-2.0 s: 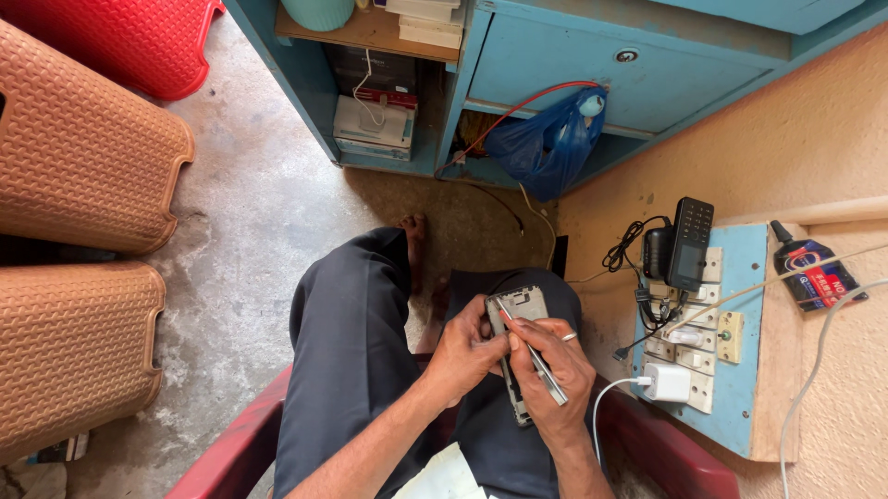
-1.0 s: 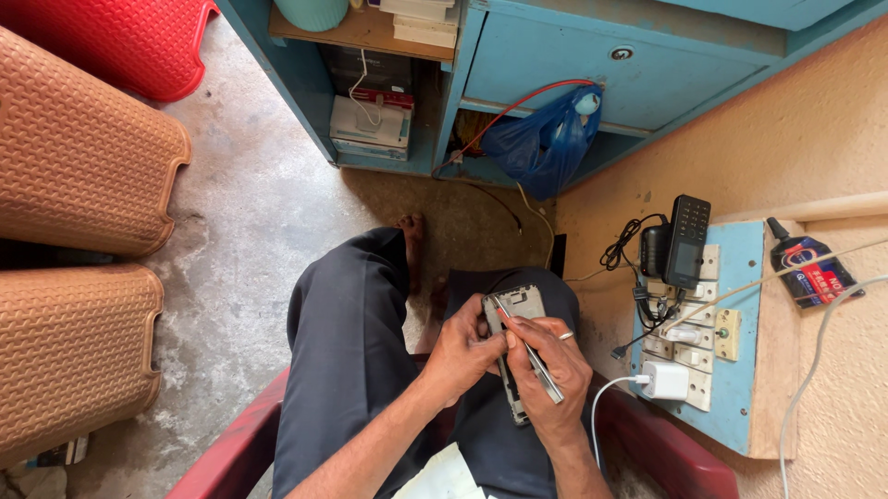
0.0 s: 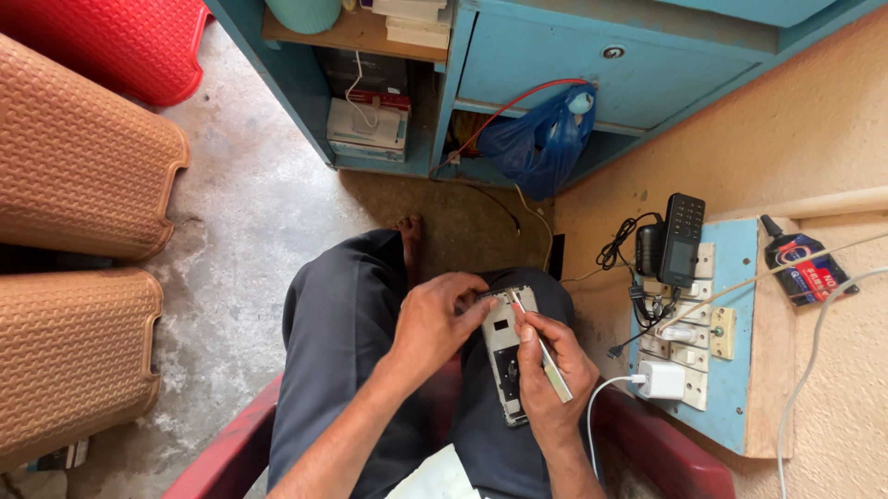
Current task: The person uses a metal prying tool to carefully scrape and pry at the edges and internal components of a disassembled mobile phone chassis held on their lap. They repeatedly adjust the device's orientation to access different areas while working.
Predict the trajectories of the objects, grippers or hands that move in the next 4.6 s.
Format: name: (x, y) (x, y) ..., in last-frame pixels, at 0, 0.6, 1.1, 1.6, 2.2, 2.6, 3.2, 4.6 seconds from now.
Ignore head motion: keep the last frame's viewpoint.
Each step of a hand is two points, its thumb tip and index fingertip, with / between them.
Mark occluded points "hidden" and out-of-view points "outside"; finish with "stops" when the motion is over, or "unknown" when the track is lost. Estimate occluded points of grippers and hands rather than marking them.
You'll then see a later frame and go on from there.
left hand: (490, 301)/(480, 285) (476, 313)/(478, 302) (485, 299)/(475, 299) (485, 306)/(478, 296) (481, 315)/(475, 306) (478, 324)/(470, 317) (476, 346)/(468, 339) (486, 405)/(477, 397)

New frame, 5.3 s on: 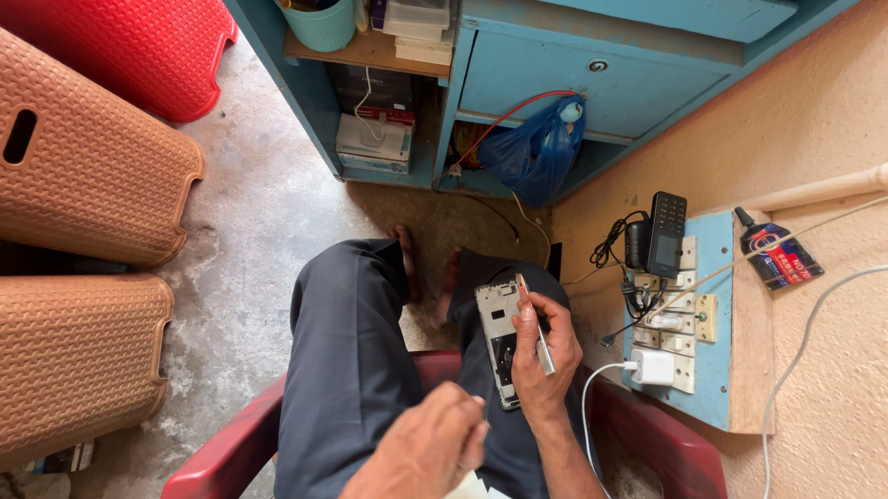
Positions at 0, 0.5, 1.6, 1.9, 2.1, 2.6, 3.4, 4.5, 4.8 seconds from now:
metal prying tool: (536, 327) (544, 326) (550, 326) (549, 326) (547, 325) (545, 325) (562, 323) stops
left hand: (482, 425)/(478, 402) (404, 409)/(390, 406) (513, 287)/(509, 282) (512, 293)/(514, 278) (515, 297)/(518, 279) (486, 306)/(480, 297) (518, 286)/(516, 281) (521, 302)/(513, 285) (530, 305)/(524, 288)
right hand: (527, 309)/(531, 297) (540, 308)/(543, 297) (543, 309)/(546, 296) (543, 310)/(545, 295) (542, 309)/(544, 294) (540, 309)/(543, 294) (561, 309)/(560, 295) stops

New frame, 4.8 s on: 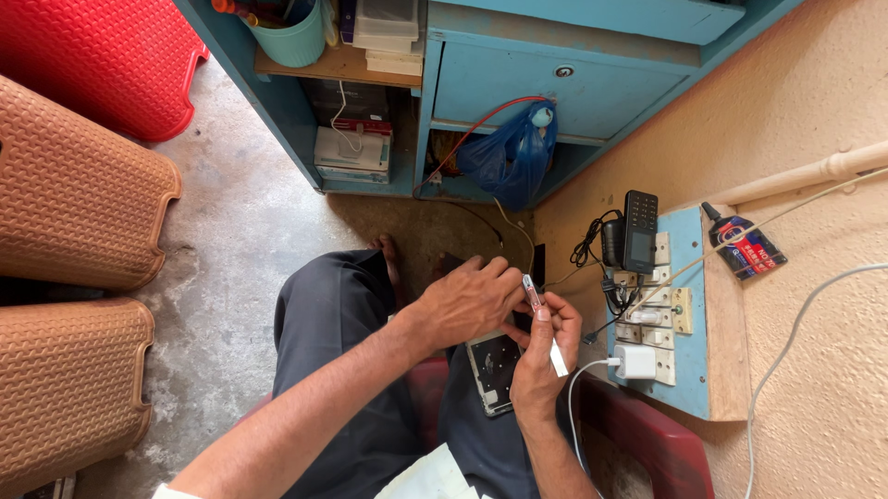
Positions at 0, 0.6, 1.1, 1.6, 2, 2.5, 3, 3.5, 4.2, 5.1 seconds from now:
metal prying tool: (545, 326) (535, 325) (512, 334) (506, 331) (500, 327) (496, 329) (508, 333) (506, 338) (498, 334) (539, 338)
left hand: (511, 309)/(504, 292) (444, 267)/(432, 277) (476, 310)/(479, 293) (475, 308)/(479, 295) (475, 304)/(482, 301) (473, 305)/(479, 301) (472, 306)/(481, 297) (471, 306)/(481, 293) (474, 308)/(480, 302) (460, 321)/(458, 305)
right hand: (542, 311)/(542, 297) (530, 311)/(525, 289) (492, 317)/(492, 297) (485, 316)/(489, 298) (481, 313)/(482, 294) (476, 314)/(478, 295) (489, 314)/(489, 294) (488, 315)/(488, 296) (476, 322)/(473, 303) (526, 320)/(516, 298)

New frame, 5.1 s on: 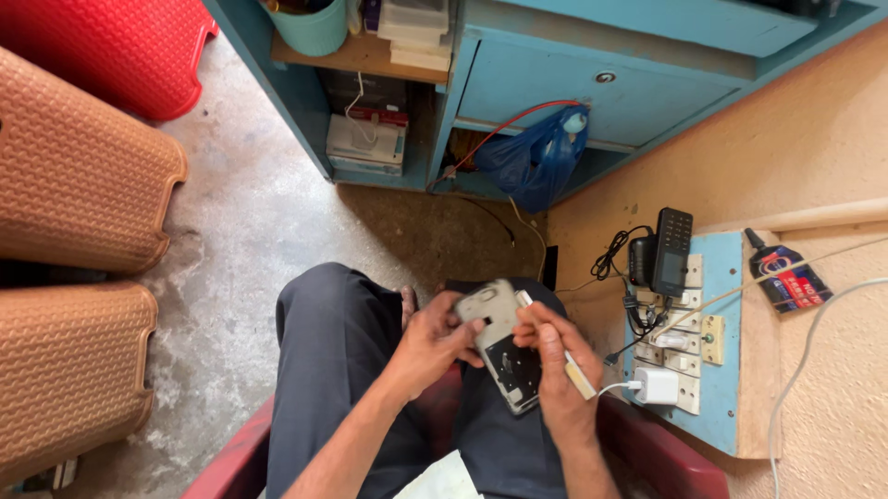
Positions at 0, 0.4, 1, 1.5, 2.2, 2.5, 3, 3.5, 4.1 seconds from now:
disassembled phone chassis: (504, 345) (499, 340) (517, 329) stops
metal prying tool: (559, 347) (524, 359) (502, 367) (500, 364) (510, 364) (546, 359) (511, 371) (526, 364) (524, 367)
left hand: (476, 324)/(473, 306) (463, 333)/(472, 318) (476, 332)/(481, 306) (477, 337)/(481, 312) (483, 337)/(482, 319) (480, 338)/(478, 319) (475, 334)/(484, 327) (471, 327)/(484, 328) (473, 332)/(480, 334)
right hand: (546, 328)/(536, 305) (504, 343)/(502, 321) (479, 351)/(480, 335) (477, 350)/(480, 336) (492, 345)/(497, 333) (528, 338)/(532, 326) (493, 358)/(496, 341) (510, 359)/(509, 337) (503, 359)/(496, 336)

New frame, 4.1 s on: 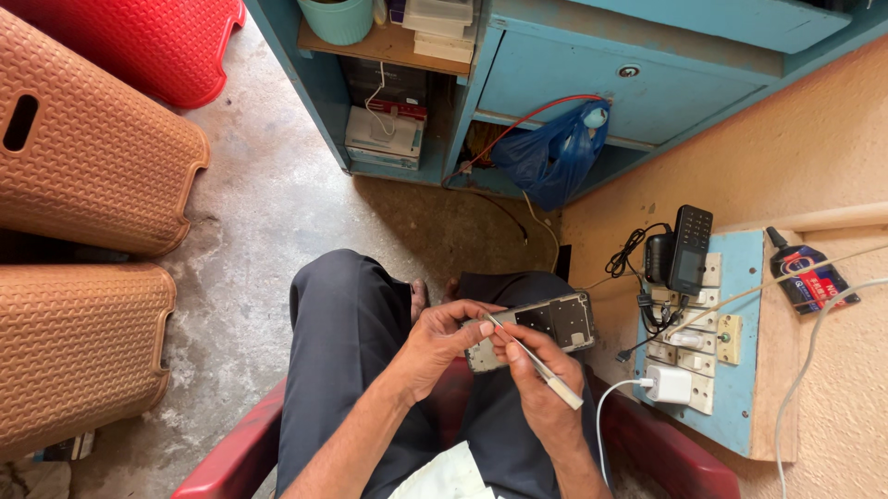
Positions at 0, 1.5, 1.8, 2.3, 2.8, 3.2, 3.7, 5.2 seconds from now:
disassembled phone chassis: (529, 328) (526, 328) (525, 330) (520, 335) (514, 334) stops
metal prying tool: (536, 362) (512, 377) (528, 370) (576, 364) (595, 357) (586, 352) stops
left hand: (487, 324)/(493, 327) (485, 340)/(492, 318) (487, 340)/(493, 318) (480, 340)/(486, 317) (473, 334)/(480, 311) stops
right hand: (514, 353)/(508, 330) (487, 351)/(486, 333) (505, 347)/(506, 327) (553, 337)/(556, 318) (577, 328)/(583, 310) (569, 325)/(575, 307) stops

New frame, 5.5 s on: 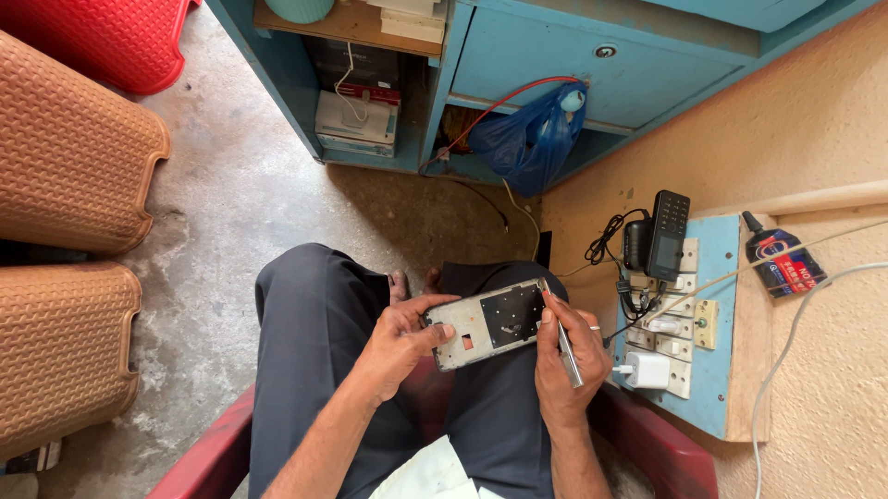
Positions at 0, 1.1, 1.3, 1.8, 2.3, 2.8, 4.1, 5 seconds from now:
metal prying tool: (563, 340) (549, 343) (544, 345) (552, 344) (560, 340) (570, 338) (565, 331) (557, 333)
left hand: (450, 331)/(460, 304) (450, 330)/(460, 303) (450, 330)/(460, 303) (448, 328)/(458, 303) (452, 323)/(459, 282) (552, 282)/(523, 278) (537, 281)/(521, 278) (524, 290)/(514, 283)
right hand: (545, 312)/(550, 295) (531, 316)/(536, 297) (528, 319)/(531, 298) (532, 316)/(533, 298) (545, 315)/(555, 309) (562, 318)/(569, 311) (559, 309)/(564, 301) (549, 310)/(559, 304)

